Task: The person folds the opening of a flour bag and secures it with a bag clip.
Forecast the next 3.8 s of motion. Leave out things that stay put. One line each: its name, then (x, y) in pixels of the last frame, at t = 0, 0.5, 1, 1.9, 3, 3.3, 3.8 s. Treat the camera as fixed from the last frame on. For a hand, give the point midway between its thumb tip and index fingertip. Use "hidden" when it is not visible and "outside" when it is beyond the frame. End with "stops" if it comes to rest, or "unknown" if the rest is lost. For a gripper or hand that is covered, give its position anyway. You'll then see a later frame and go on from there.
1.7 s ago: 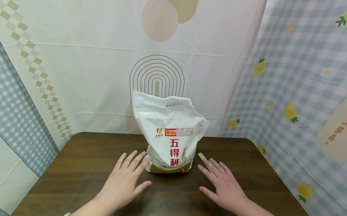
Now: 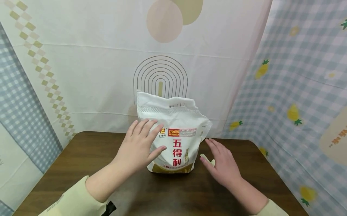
left hand: (165, 136) (171, 124) (177, 106) (176, 103) (174, 108) (175, 107) (188, 105)
right hand: (204, 149) (208, 141) (208, 132) (205, 128) (204, 131) stops

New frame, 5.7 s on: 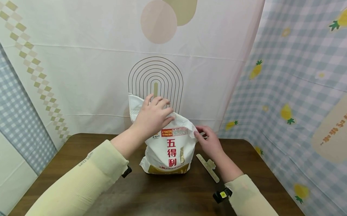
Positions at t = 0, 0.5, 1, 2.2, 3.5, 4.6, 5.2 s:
right hand: (195, 130) (198, 129) (201, 132) (210, 157) (210, 162) (210, 164) (212, 157)

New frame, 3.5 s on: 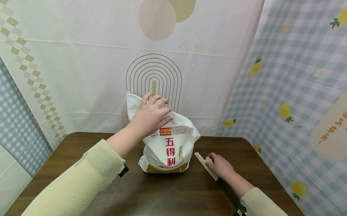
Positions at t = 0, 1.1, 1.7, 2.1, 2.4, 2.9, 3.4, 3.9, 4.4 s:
cream bag clip: (207, 165) (206, 166) (210, 160) (210, 157) (210, 152) (210, 140) (209, 125) (206, 118) (206, 117)
right hand: (209, 161) (208, 162) (211, 156) (213, 153) (214, 149) (215, 137) (214, 126) (212, 120) (212, 119)

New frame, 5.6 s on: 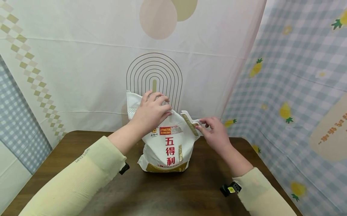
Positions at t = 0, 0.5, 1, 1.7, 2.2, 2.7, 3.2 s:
right hand: (198, 126) (195, 127) (193, 127) (191, 125) stops

